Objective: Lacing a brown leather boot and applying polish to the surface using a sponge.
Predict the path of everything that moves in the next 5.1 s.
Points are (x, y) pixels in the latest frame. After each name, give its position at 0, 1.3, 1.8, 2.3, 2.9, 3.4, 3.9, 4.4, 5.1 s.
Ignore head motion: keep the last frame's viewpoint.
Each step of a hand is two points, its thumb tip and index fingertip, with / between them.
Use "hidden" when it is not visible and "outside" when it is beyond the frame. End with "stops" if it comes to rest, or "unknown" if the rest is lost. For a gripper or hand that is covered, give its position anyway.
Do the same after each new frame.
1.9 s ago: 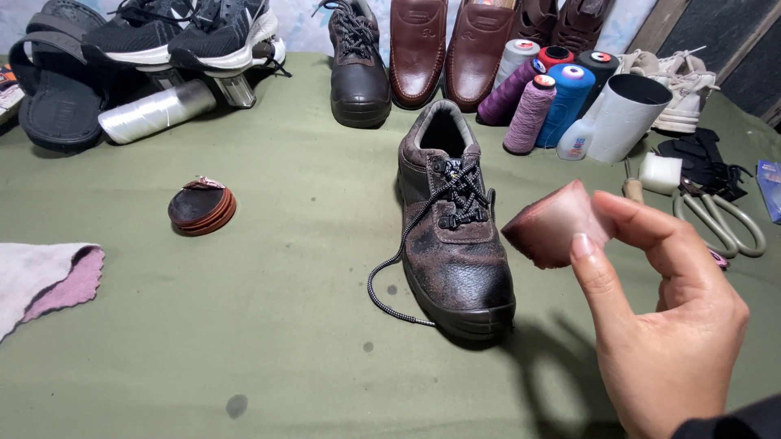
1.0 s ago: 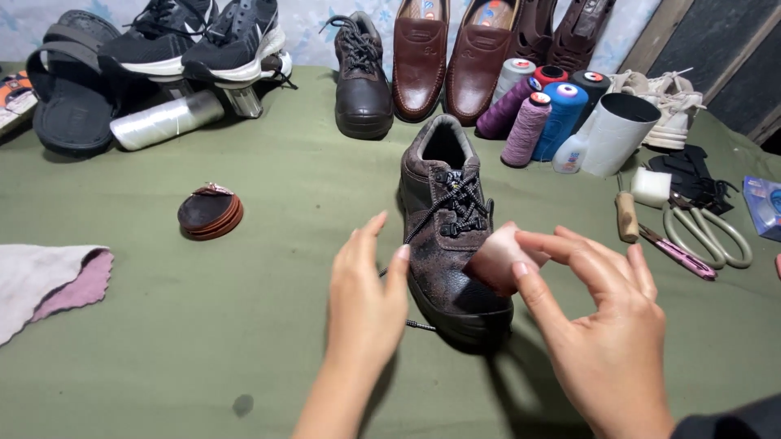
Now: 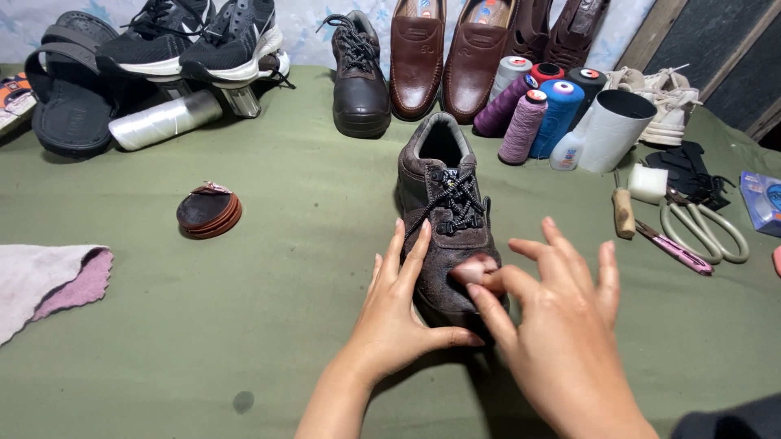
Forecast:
polish-stained sponge: (473, 270) (467, 264) (471, 269) (482, 263) (476, 269) (484, 263) (400, 296) (392, 300) (386, 313)
round shoe polish tin: (209, 212) (209, 212) (209, 212) (209, 212) (207, 208) (342, 290) (371, 304) (379, 303) (396, 307)
left hand: (476, 344)/(426, 222) (470, 338)/(428, 227) (474, 343)/(427, 224) (353, 269)/(299, 197) (240, 218)/(145, 184) (388, 310)/(271, 254) (425, 296)/(320, 269) (380, 289)/(336, 271) (368, 332)/(334, 283)
right hand: (477, 294)/(485, 294) (459, 310)/(458, 274) (468, 307)/(467, 288) (504, 289)/(500, 271) (489, 294)/(488, 290) (495, 296)/(504, 276) (434, 331)/(439, 304) (411, 339)/(403, 316) (375, 360)/(389, 323)

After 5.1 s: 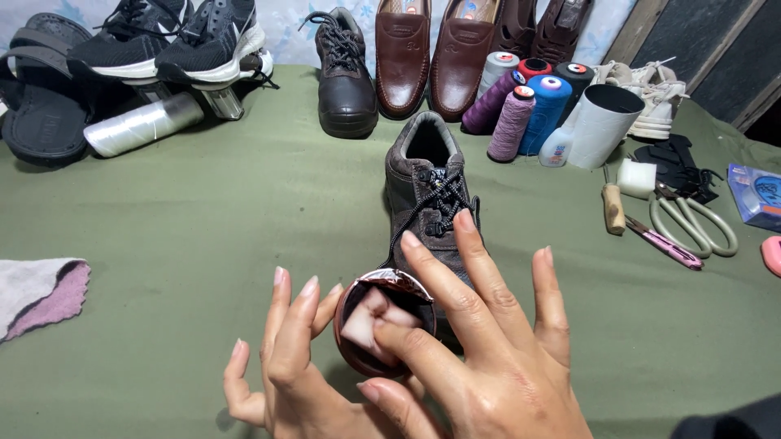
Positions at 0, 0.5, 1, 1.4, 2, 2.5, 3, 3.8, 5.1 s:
polish-stained sponge: (376, 323) (370, 312) (371, 299) (572, 211) (494, 263) (474, 272) (452, 273) (480, 239) (440, 285)
round shoe polish tin: (383, 323) (383, 318) (366, 297) (190, 196) (193, 209) stops
left hand: (355, 348)/(319, 295) (352, 323)/(309, 288) (362, 276)/(307, 260) (227, 211)/(113, 156) (462, 357)/(405, 220) (452, 349)/(408, 221) (444, 343)/(410, 220) (441, 339)/(411, 221) (393, 297)/(403, 222)
right hand: (365, 374)/(379, 333) (356, 374)/(373, 319) (388, 321)/(390, 314) (605, 222)/(640, 193) (510, 270)/(508, 246) (471, 296)/(481, 273) (449, 299)/(457, 278) (467, 258)/(485, 241) (443, 304)/(441, 285)

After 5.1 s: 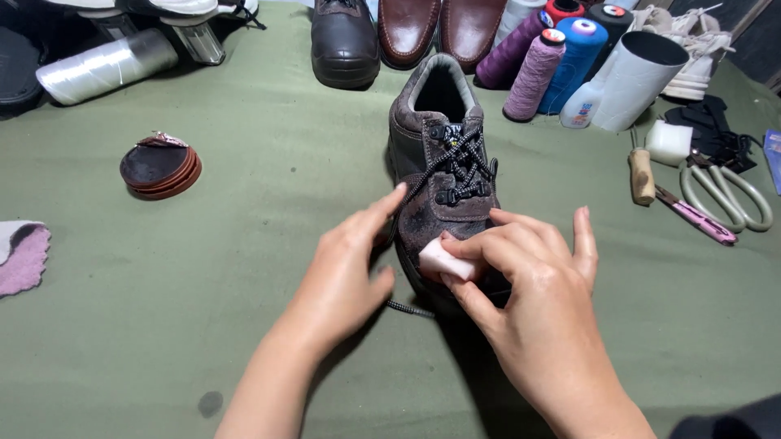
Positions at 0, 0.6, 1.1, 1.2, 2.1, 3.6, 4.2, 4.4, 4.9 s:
polish-stained sponge: (447, 260) (446, 261) (407, 184) (391, 187) (543, 222) (548, 70) (497, 219) (485, 234) (493, 228)
left hand: (393, 271)/(406, 187) (347, 133)/(318, 69) (360, 206)/(369, 154) (345, 197)/(352, 149) (393, 215)/(399, 172) (396, 214)/(391, 165) (394, 211)/(396, 179) stops
right hand: (450, 281)/(449, 260) (451, 284)/(447, 258) (402, 202)/(405, 167) (399, 201)/(394, 180) (567, 219)/(555, 182) (559, 74)/(548, 93) (492, 234)/(496, 210) (490, 244)/(483, 223) (506, 211)/(478, 193)

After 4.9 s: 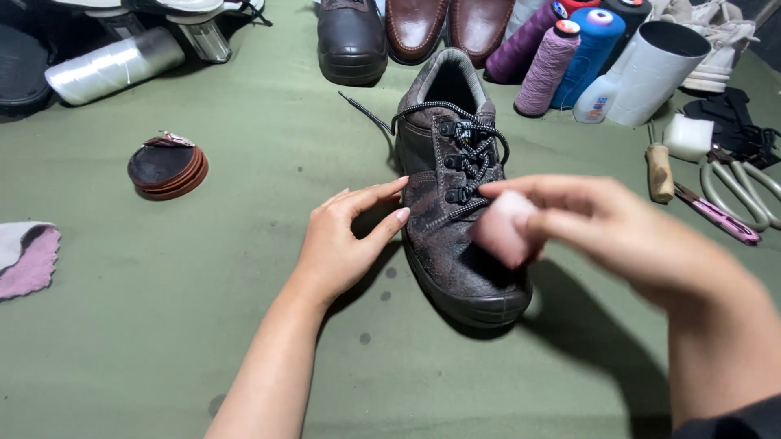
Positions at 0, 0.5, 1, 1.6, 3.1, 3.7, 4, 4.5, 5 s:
worn brown leather boot: (459, 195) (459, 195) (459, 195) (459, 195) (451, 195) (424, 178) (419, 187) (412, 181) (390, 188)
polish-stained sponge: (505, 229) (528, 156) (542, 114) (504, 251) (531, 212) (515, 209) (502, 215) (476, 231) (450, 217)
left hand: (405, 215)/(408, 182) (403, 214)/(406, 184) (403, 214)/(407, 185) (397, 211)/(402, 184) (414, 200)/(401, 172) (433, 248)/(384, 162) (420, 250)/(406, 178) (417, 270)/(397, 207) (384, 269)/(373, 209)
right hand: (519, 212)/(490, 193) (549, 154)/(545, 162) (563, 105)/(554, 113) (489, 272)/(489, 226) (575, 203)/(527, 214) (586, 179)/(515, 154) (545, 198)/(494, 193) (493, 220)/(491, 205) (416, 219)/(456, 184)

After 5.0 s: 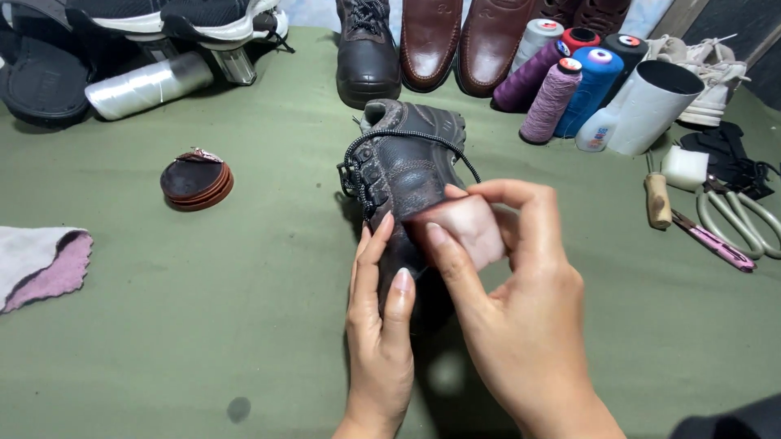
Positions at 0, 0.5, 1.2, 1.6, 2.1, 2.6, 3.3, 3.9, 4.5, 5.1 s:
worn brown leather boot: (406, 205) (409, 197) (406, 213) (407, 215) (411, 198) (411, 203) (405, 217) (414, 215) (415, 206) (438, 207)
polish-stained sponge: (461, 232) (435, 227) (424, 134) (440, 136) (439, 217) (428, 237) (413, 122) (427, 177) (440, 230) (461, 262)
left hand: (399, 279)/(389, 224) (405, 281)/(387, 224) (415, 282)/(388, 223) (420, 285)/(390, 223) (415, 287)/(385, 228) (433, 292)/(379, 225) (416, 283)/(373, 222) (409, 280)/(368, 223) (410, 285)/(376, 223) (432, 296)/(393, 222)
right hand: (431, 233)/(467, 203) (410, 243)/(435, 204) (406, 136)/(428, 121) (415, 144)/(451, 137) (413, 223)/(436, 213) (408, 252)/(430, 233) (398, 134)/(421, 125) (422, 182)/(448, 193) (429, 241)/(445, 234) (435, 270)/(460, 279)

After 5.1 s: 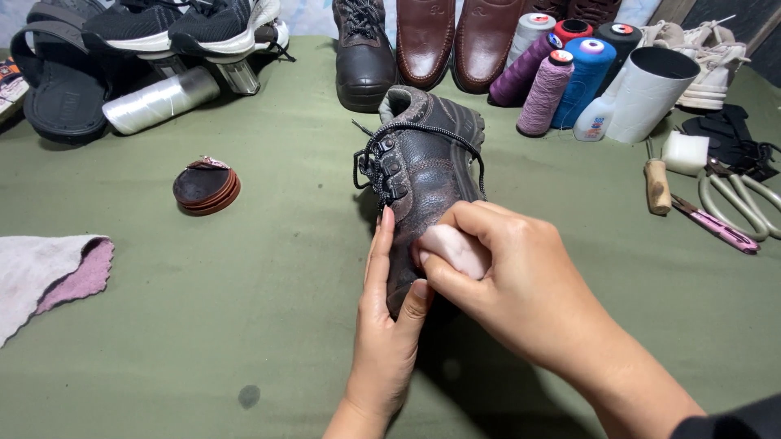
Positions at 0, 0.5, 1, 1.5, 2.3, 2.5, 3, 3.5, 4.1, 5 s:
worn brown leather boot: (427, 198) (434, 214) (427, 206) (431, 207) (407, 191) (408, 209) (412, 204) (407, 193) (415, 209) (444, 188)
polish-stained sponge: (453, 250) (442, 149) (437, 106) (462, 167) (417, 222) (424, 165) (440, 125) (424, 232) (416, 136) (428, 215)
left hand: (424, 281)/(388, 215) (447, 284)/(402, 214) (430, 276)/(390, 214) (425, 273)/(390, 218) (395, 267)/(378, 218) (399, 267)/(378, 218) (401, 269)/(378, 218) (389, 267)/(372, 221) (408, 270)/(379, 218) (447, 286)/(401, 222)
right hand: (428, 258)/(452, 266) (425, 163)/(444, 168) (419, 112)/(437, 110) (451, 167)/(476, 179) (392, 224)/(424, 225) (404, 174)/(439, 171) (423, 131)/(450, 135) (405, 238)/(431, 240) (399, 149)/(424, 141) (419, 228)/(431, 212)

